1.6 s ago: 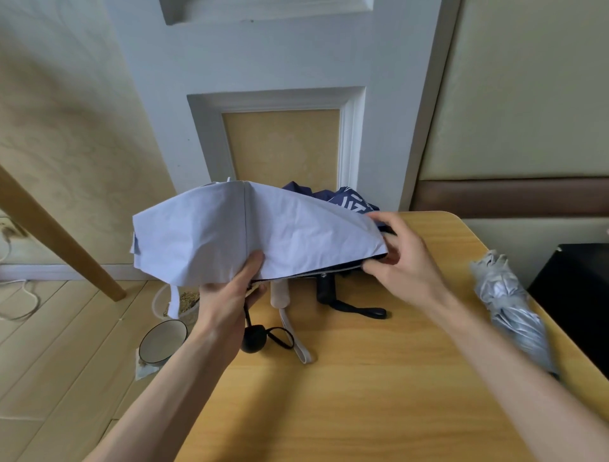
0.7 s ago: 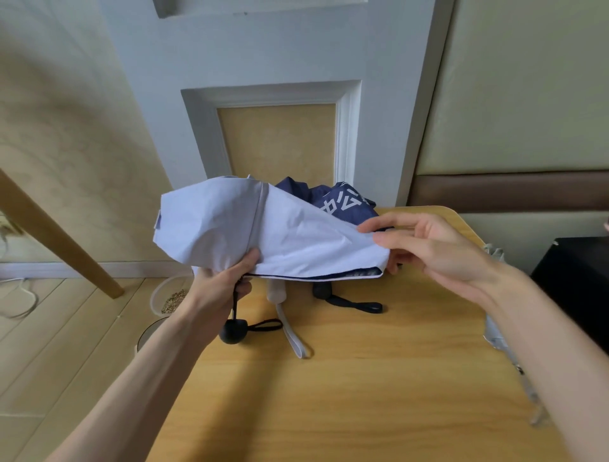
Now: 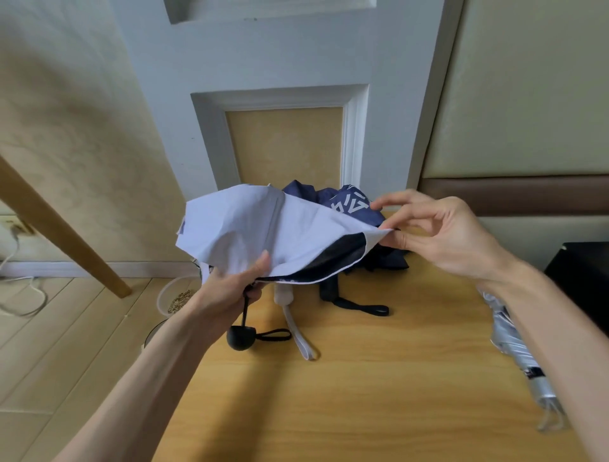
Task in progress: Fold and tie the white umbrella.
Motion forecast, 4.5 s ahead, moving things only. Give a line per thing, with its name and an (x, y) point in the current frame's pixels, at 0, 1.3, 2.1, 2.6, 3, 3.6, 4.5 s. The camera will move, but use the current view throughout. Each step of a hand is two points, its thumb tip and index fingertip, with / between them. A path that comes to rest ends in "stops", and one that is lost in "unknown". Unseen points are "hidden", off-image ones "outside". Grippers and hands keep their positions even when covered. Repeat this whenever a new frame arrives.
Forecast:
white folding umbrella: (266, 238) (275, 229) (279, 236) (283, 235) (289, 238) (248, 230) (255, 229)
left hand: (275, 254)/(267, 261) (322, 279)/(310, 261) (274, 233)/(298, 254) (253, 221)/(291, 246) (321, 275)/(262, 217) (254, 241)/(281, 248) (244, 234)/(251, 234)
right hand: (387, 240)/(378, 232) (237, 182)/(235, 186) (258, 189)/(312, 209) (276, 193)/(292, 194) (269, 191)/(283, 189) (281, 225)/(276, 192) (365, 233)/(370, 214)

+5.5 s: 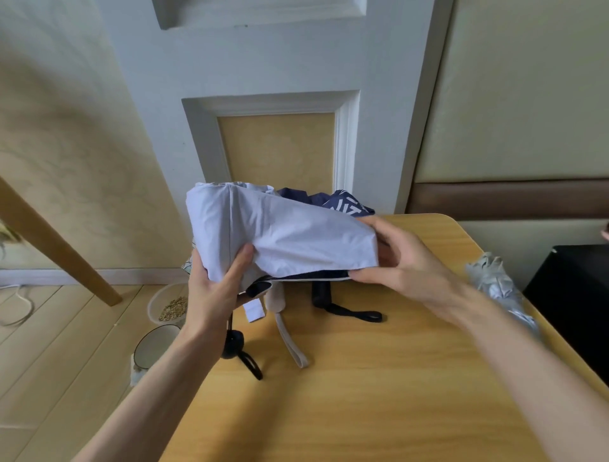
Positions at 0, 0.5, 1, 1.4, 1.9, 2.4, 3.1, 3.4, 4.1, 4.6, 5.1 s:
white folding umbrella: (249, 235) (251, 237) (257, 238) (254, 238) (258, 239) (265, 238) (238, 225) (253, 227) (231, 221) (234, 220) (236, 219)
left hand: (250, 246)/(224, 232) (249, 248)/(232, 226) (263, 260)/(239, 229) (261, 260)/(230, 226) (259, 258)/(235, 228) (303, 305)/(256, 218) (246, 242)/(223, 221) (261, 251)/(224, 217) (237, 240)/(196, 213) (241, 240)/(202, 211) (240, 242)/(203, 212)
right hand: (349, 275)/(342, 231) (362, 251)/(360, 257) (383, 253)/(374, 247) (374, 249)/(373, 249) (384, 246)/(377, 235) (315, 203)/(302, 194) (331, 174)/(352, 208) (308, 205)/(313, 205) (349, 225)/(344, 218) (349, 232)/(358, 219) (360, 202)/(358, 210)

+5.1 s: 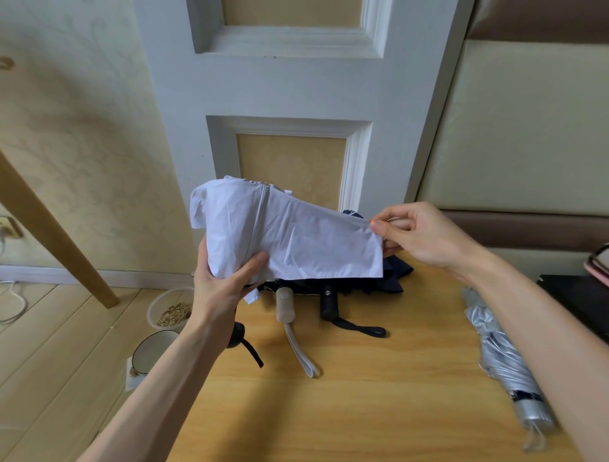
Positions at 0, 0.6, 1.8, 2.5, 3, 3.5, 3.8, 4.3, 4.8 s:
white folding umbrella: (261, 233) (264, 238) (255, 225) (259, 237) (271, 241) (272, 244) (269, 246) (269, 245) (274, 246)
left hand: (265, 255)/(228, 225) (278, 267)/(244, 225) (243, 234)/(256, 244) (264, 246)/(230, 227) (271, 254)/(243, 227) (271, 253)/(240, 223) (265, 252)/(232, 226) (266, 253)/(232, 224) (270, 256)/(241, 229)
right hand: (375, 226)/(371, 232) (355, 222)/(336, 206) (353, 180)/(344, 183) (355, 243)/(358, 235) (367, 268)/(374, 263) (375, 281)/(375, 283) (381, 277)/(368, 269) (368, 276)/(358, 287) (375, 276)/(369, 281)

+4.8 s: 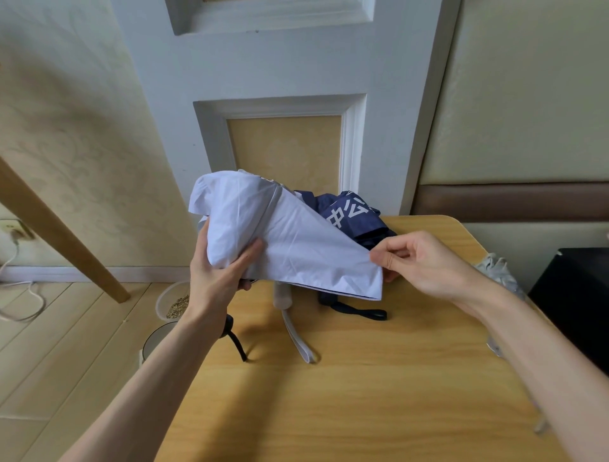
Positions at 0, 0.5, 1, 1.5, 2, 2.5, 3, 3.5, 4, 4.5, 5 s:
white folding umbrella: (263, 231) (256, 228) (266, 233) (279, 230) (276, 229) (270, 231) (285, 241) (282, 261) (268, 245) (268, 242) (263, 244)
left hand: (259, 240)/(228, 215) (254, 239)/(218, 211) (283, 273)/(251, 216) (306, 255)/(287, 236) (260, 231)/(275, 231) (239, 234)/(272, 247) (315, 275)/(261, 203) (297, 279)/(295, 255) (280, 260)/(279, 253) (275, 249)/(270, 238) (278, 255)/(262, 245)
right hand: (370, 256)/(365, 262) (369, 270)/(364, 268) (342, 239)/(320, 222) (206, 187)/(202, 172) (258, 184)/(267, 182) (251, 203)/(266, 194) (262, 208)/(291, 211) (230, 202)/(258, 194) (297, 229)/(303, 226) (326, 283)/(323, 234) (381, 229)/(376, 226)

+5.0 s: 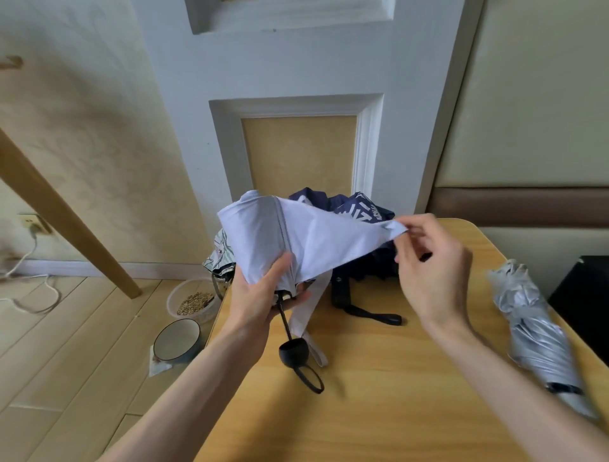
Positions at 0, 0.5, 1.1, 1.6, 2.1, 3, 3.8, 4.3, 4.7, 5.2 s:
white folding umbrella: (278, 244) (278, 241) (287, 242) (285, 243) (296, 242) (298, 248) (287, 246) stops
left hand: (293, 256)/(277, 245) (288, 255)/(269, 242) (296, 260)/(273, 243) (294, 259)/(270, 240) (302, 262)/(276, 241) (295, 265)/(271, 225) (284, 260)/(274, 239) (284, 257)/(268, 244) (284, 261)/(273, 244) (283, 257)/(266, 240)
right hand: (399, 232)/(394, 228) (405, 234)/(405, 230) (411, 243)/(422, 241) (374, 271)/(376, 236) (434, 250)/(431, 221) (378, 275)/(378, 261) (396, 251)/(394, 255) (396, 243)/(395, 252) (406, 243)/(394, 263) (382, 267)/(388, 260)

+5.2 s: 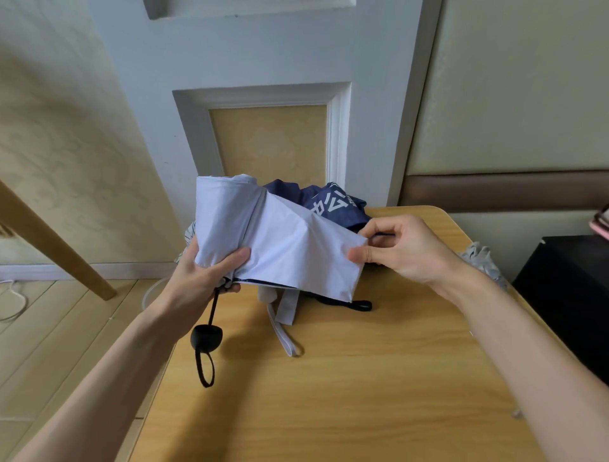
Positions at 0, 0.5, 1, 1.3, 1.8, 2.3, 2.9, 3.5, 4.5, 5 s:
white folding umbrella: (249, 236) (254, 232) (237, 229) (247, 233) (250, 233) (253, 232) (253, 234) (256, 235) (249, 229) (250, 225)
left hand: (249, 249)/(234, 233) (254, 250)/(240, 229) (240, 244)/(219, 226) (251, 248)/(226, 221) (251, 249)/(227, 219) (250, 250)/(222, 210) (249, 250)/(230, 217) (251, 249)/(232, 216) (251, 245)/(225, 218) (263, 251)/(233, 222)
right hand: (347, 254)/(354, 247) (351, 216)/(350, 226) (374, 199)/(357, 229) (362, 214)/(361, 237) (374, 209)/(369, 213) (357, 228)/(352, 231) (361, 246)/(350, 253) (361, 251)/(353, 262) (351, 228)/(358, 226) (353, 197)/(342, 184)

